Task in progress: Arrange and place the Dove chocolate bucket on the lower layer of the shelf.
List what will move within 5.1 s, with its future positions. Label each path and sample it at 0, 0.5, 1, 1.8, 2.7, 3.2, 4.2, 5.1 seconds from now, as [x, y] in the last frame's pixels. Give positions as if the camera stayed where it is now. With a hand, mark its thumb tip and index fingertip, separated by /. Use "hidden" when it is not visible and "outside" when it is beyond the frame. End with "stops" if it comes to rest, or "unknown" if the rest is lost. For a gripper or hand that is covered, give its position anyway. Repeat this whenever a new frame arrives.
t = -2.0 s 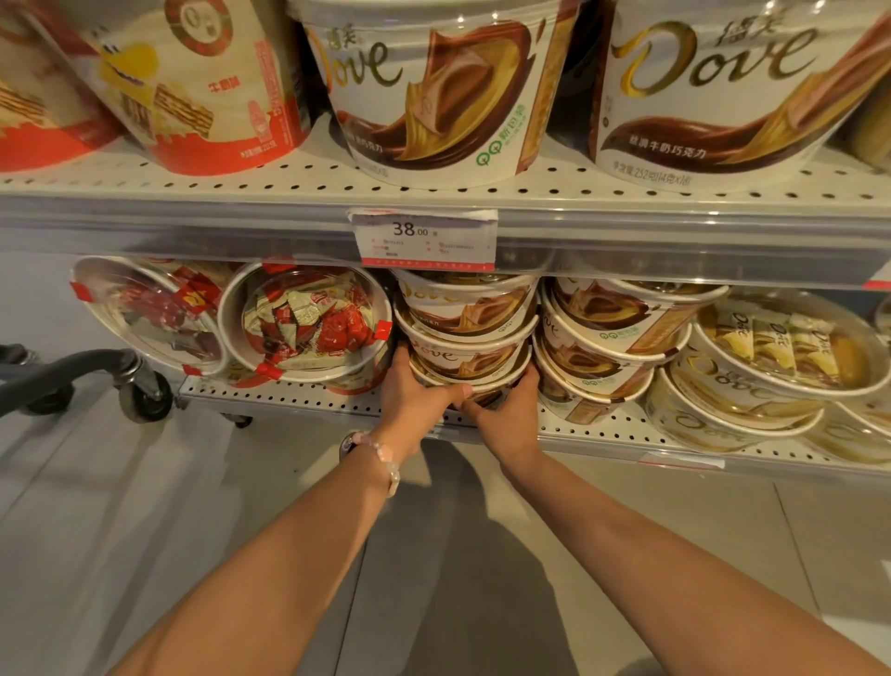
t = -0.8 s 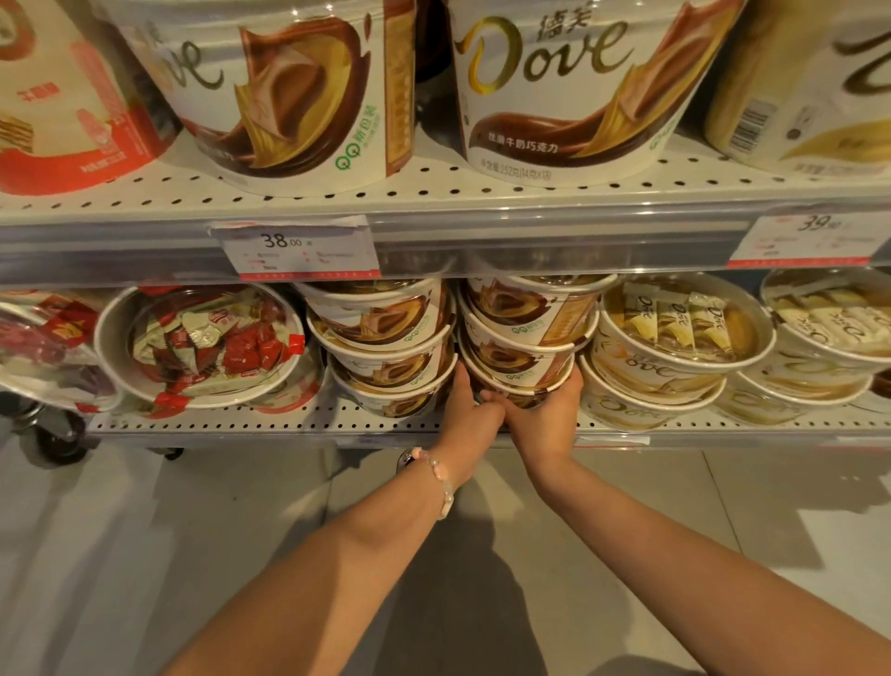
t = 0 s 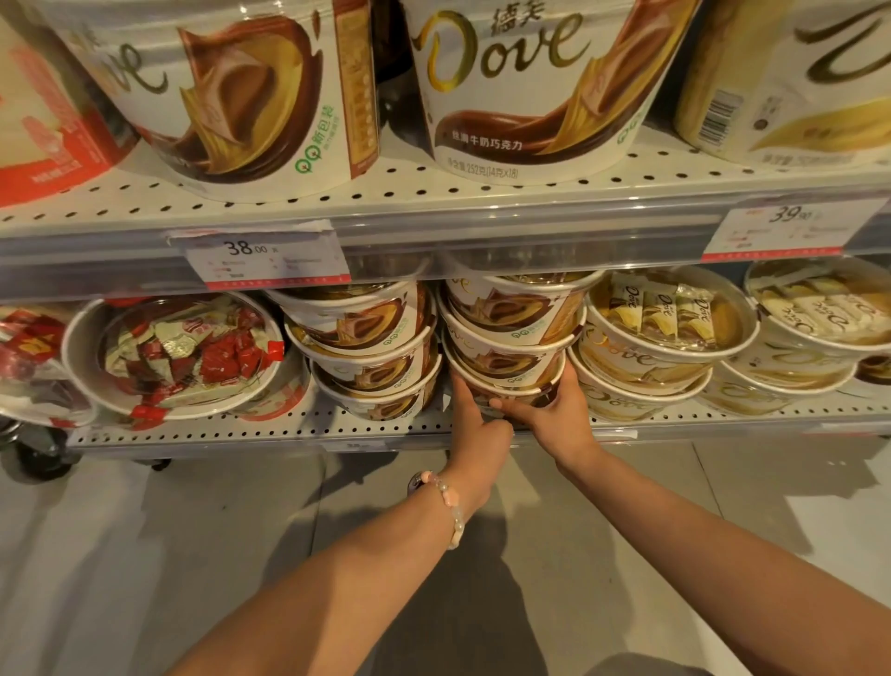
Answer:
left hand: [501, 435]/[465, 350] [530, 404]/[470, 347] [545, 396]/[466, 345] [535, 397]/[466, 340] [534, 399]/[466, 339] [535, 391]/[458, 346] [531, 398]/[460, 345] [529, 397]/[457, 341]
right hand: [491, 403]/[538, 345] [492, 403]/[540, 353] [512, 397]/[542, 347] [505, 393]/[547, 355] [501, 394]/[551, 345] [512, 399]/[548, 342] [595, 369]/[685, 349] [607, 384]/[694, 350]

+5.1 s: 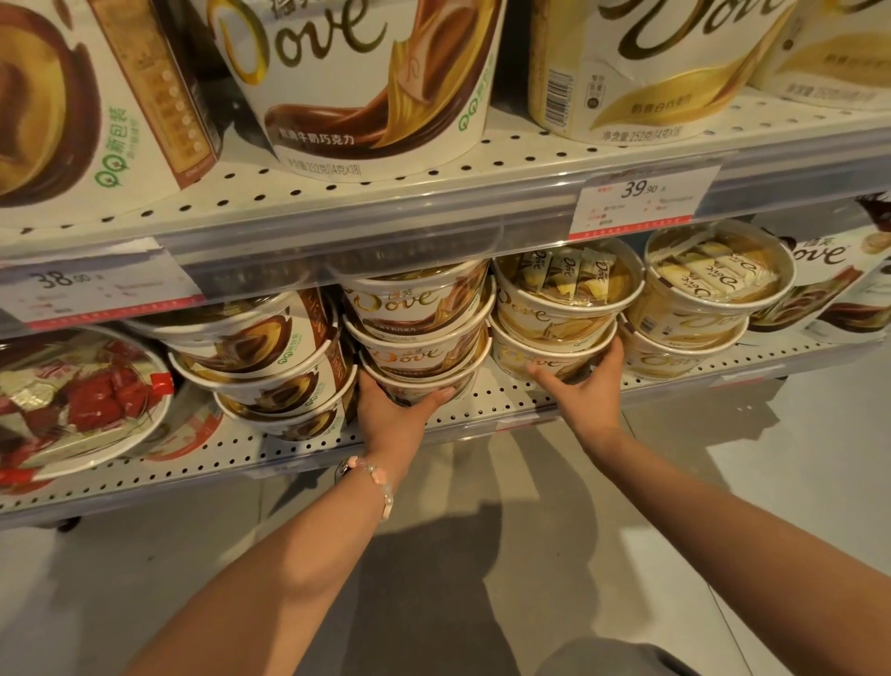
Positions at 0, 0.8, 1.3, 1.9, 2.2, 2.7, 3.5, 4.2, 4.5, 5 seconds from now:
stack of yellow Dove tubs: [562, 309] [568, 303] [566, 306] [573, 310] [567, 329] stops
red and cream wafer tub: [67, 401] [67, 401] [67, 401] [67, 401] [67, 401] [67, 401] [60, 393] [41, 383] [40, 384] [55, 378]
left hand: [453, 392]/[376, 345] [463, 386]/[385, 351] [464, 385]/[381, 352] [448, 410]/[401, 378] [306, 445]/[306, 443] outside outside outside outside outside
right hand: [525, 368]/[603, 323] [508, 347]/[598, 326] [512, 354]/[595, 327] [502, 367]/[533, 359] [349, 425]/[341, 415] [69, 450]/[167, 411] [77, 412]/[140, 390] [50, 337]/[87, 356] [134, 368]/[100, 366] [24, 436]/[126, 350]

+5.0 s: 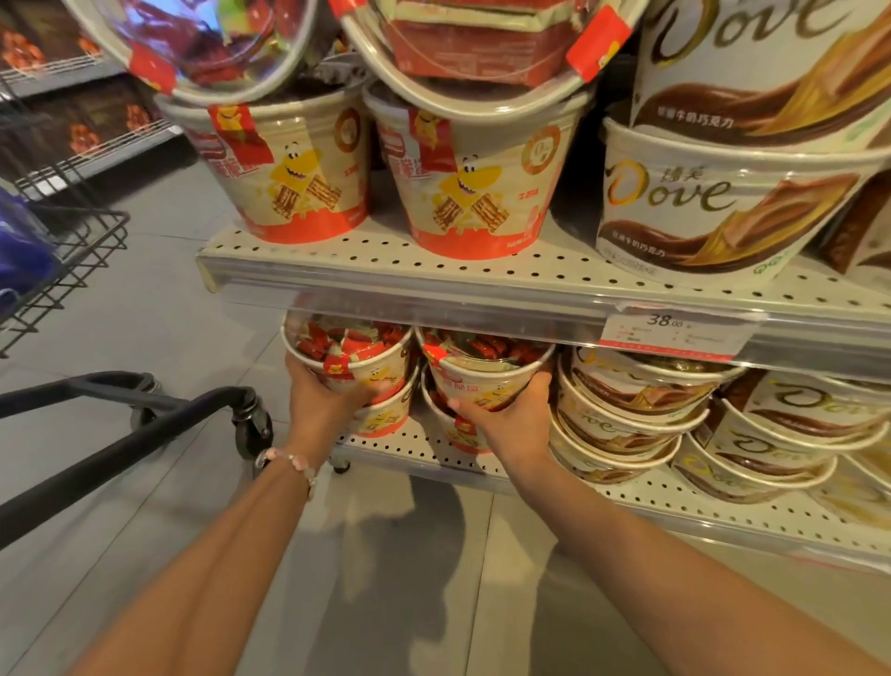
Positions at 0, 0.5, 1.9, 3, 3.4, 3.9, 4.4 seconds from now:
red and cream wafer tub: [351, 354] [344, 354] [333, 346] stops
red and cream wafer tub: [195, 39] [195, 39] outside outside outside outside outside
red and cream wafer tub: [484, 47] [484, 47] outside outside outside outside outside
left hand: [381, 386]/[321, 340] [372, 388]/[313, 342] [155, 21]/[113, 29] outside outside outside outside
right hand: [448, 402]/[514, 361] [436, 399]/[515, 367] [540, 42]/[592, 46] outside outside [379, 24]/outside [398, 38]/outside

